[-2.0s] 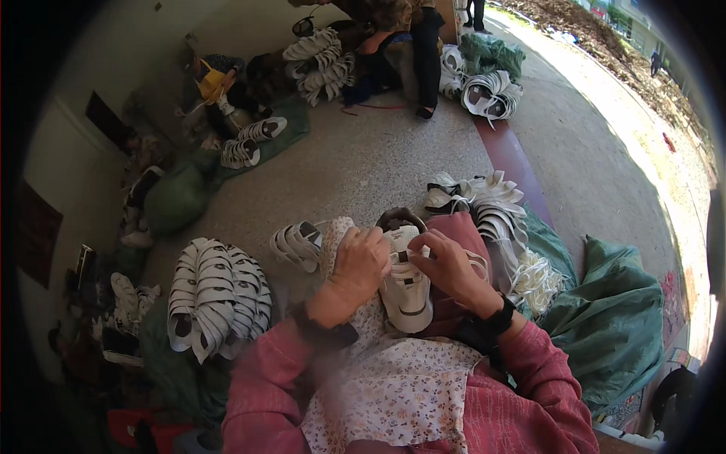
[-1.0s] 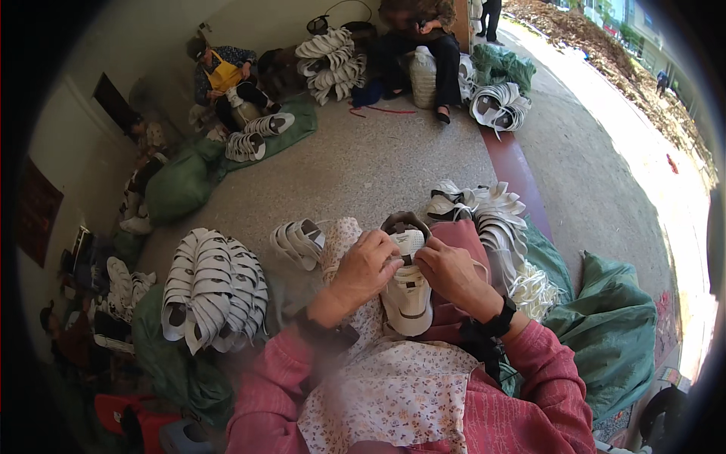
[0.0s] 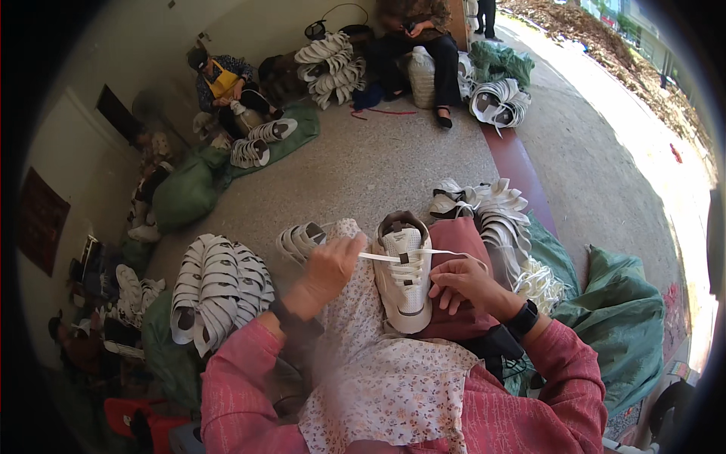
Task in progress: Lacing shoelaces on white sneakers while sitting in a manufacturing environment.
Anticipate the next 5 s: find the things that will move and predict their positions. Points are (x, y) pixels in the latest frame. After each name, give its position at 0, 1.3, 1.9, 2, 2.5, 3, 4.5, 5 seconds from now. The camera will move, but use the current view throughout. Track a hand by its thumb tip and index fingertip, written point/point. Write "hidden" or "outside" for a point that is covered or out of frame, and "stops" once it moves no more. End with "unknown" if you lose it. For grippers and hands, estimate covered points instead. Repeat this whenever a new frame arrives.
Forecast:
white shoelace: (402, 259) (425, 257) (427, 260) (426, 259) (411, 261) (411, 262) (412, 254) (398, 241)
left hand: (363, 256)/(364, 246) (376, 250)/(375, 234) (414, 247)/(413, 240) (413, 247)/(415, 242) (417, 253)/(418, 251) (416, 255)/(417, 253) (395, 243)/(394, 240) (359, 223)/(357, 220)
right hand: (437, 278)/(431, 282) (556, 271)/(549, 268) (539, 252)/(533, 251) (520, 240)/(512, 244) (438, 254)/(436, 255) (432, 255)/(430, 258) (415, 249)/(409, 230) (411, 245)/(406, 230)

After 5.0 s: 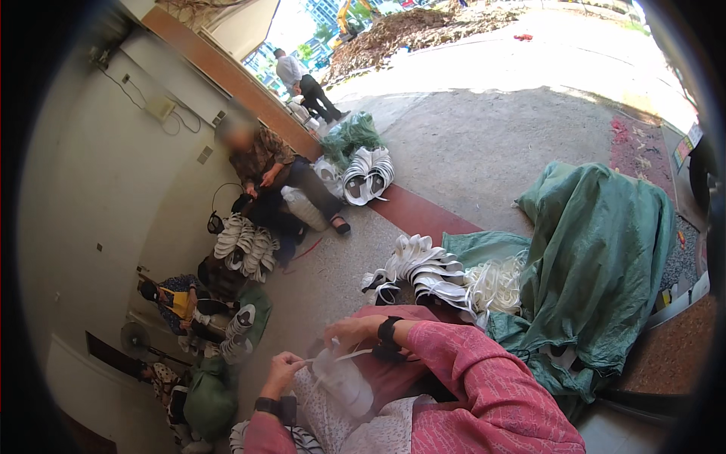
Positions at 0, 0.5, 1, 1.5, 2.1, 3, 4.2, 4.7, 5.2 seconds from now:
white shoelace: (335, 359) (321, 363) (336, 368) (330, 373) (344, 370) (328, 372) (323, 377) stops
left hand: (304, 364)/(302, 363) (238, 375)/(236, 375) (315, 397)/(326, 397) (326, 394)/(325, 383) (334, 359)/(330, 358) (290, 360)/(302, 361) (272, 406)/(282, 406) (322, 380)/(326, 380) (322, 379)/(326, 378)
right hand: (337, 358)/(331, 350) (342, 358)/(339, 350) (334, 341)/(336, 344) (338, 339)/(341, 336) (351, 353)/(361, 356) (331, 344)/(330, 336) (369, 334)/(375, 337) (330, 382)/(335, 373) (330, 384)/(333, 374)

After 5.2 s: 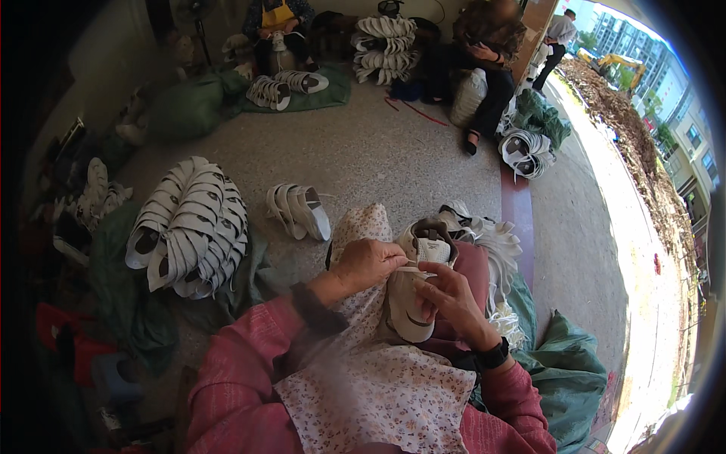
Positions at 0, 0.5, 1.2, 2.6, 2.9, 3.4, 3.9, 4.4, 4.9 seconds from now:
white shoelace: (413, 268) (412, 268) (415, 273) (435, 254) (462, 256) (456, 259) (421, 260) (434, 265) (436, 268)
left hand: (405, 260)/(400, 259) (406, 262)/(401, 262) (410, 266)/(412, 252) (425, 252)/(428, 251) (450, 282)/(455, 281) (471, 260)/(473, 250) (306, 225)/(307, 222) (442, 260)/(444, 255) (439, 263)/(443, 259)
right hand: (421, 283)/(419, 269) (419, 284)/(417, 268) (427, 265)/(425, 261) (565, 224)/(558, 219) (566, 234)/(560, 224) (579, 245)/(575, 235) (528, 260)/(526, 259) (454, 270)/(451, 275) (456, 265)/(453, 273)

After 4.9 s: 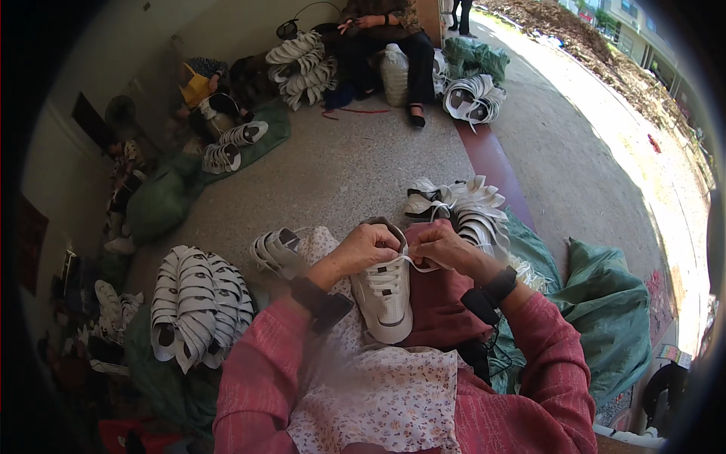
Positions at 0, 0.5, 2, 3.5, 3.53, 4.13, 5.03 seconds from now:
white shoelace: (394, 263) (392, 264) (387, 264) (388, 267) (388, 267) (393, 262) (378, 260)
left hand: (394, 257)/(397, 251) (393, 256)/(396, 250) (395, 250)/(397, 241) (402, 251)/(399, 242) (401, 252)/(399, 243) (402, 240)/(400, 238) (357, 221)/(359, 224)
right hand: (412, 252)/(413, 260) (407, 249)/(409, 260) (412, 254)/(413, 246) (414, 254)/(406, 243) (415, 255)/(406, 243) (420, 254)/(424, 247) (426, 255)/(419, 236)

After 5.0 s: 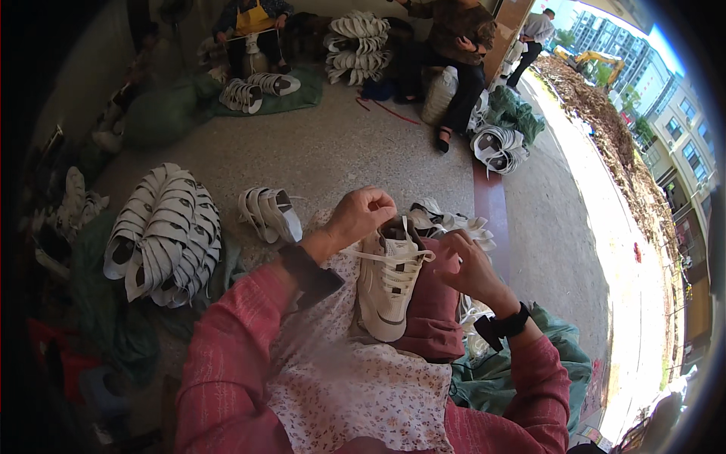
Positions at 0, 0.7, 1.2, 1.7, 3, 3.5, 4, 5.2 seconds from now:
white shoelace: (397, 259) (395, 257) (391, 254) (386, 254) (385, 278) (400, 273) (401, 253) (404, 255)
left hand: (394, 215)/(392, 218) (317, 208)/(333, 211) (238, 184)/(253, 182) (253, 181)/(270, 179) (372, 254)/(366, 264) (402, 281)/(396, 268) (393, 256)/(384, 260) (372, 253)/(373, 247)
right hand: (442, 270)/(443, 252) (433, 263)/(442, 264) (437, 256)/(435, 241) (402, 260)/(403, 256) (394, 255)/(391, 248) (400, 245)/(402, 243) (487, 239)/(491, 238) (442, 261)/(438, 255)

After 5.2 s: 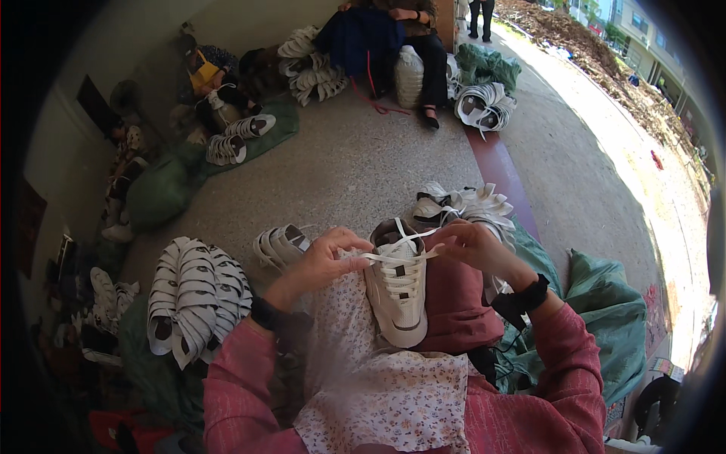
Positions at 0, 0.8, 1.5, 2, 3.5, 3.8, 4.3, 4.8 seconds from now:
white sneaker upper: (398, 285) (397, 290) (319, 262) (314, 291) hidden hidden hidden hidden
white shoelace: (400, 259) (391, 277) (299, 244) (297, 275) hidden hidden hidden hidden
white sneaker upper: hidden hidden (387, 292) (433, 239) (393, 289) (393, 291) (397, 287) (400, 286)
left hand: (366, 268)/(367, 262) (388, 266)/(389, 263) (273, 233)/(280, 230) (278, 264)/(280, 259) (403, 304)/(392, 244) (399, 309)/(368, 257) (406, 300)/(372, 250) (401, 301)/(375, 253)
right hand: (442, 250)/(437, 245) (412, 217)/(414, 243) (398, 244)/(398, 244) (455, 205)/(450, 187) (407, 238)/(412, 235) (392, 249)/(395, 235) (397, 238)/(399, 222) (402, 247)/(401, 233)

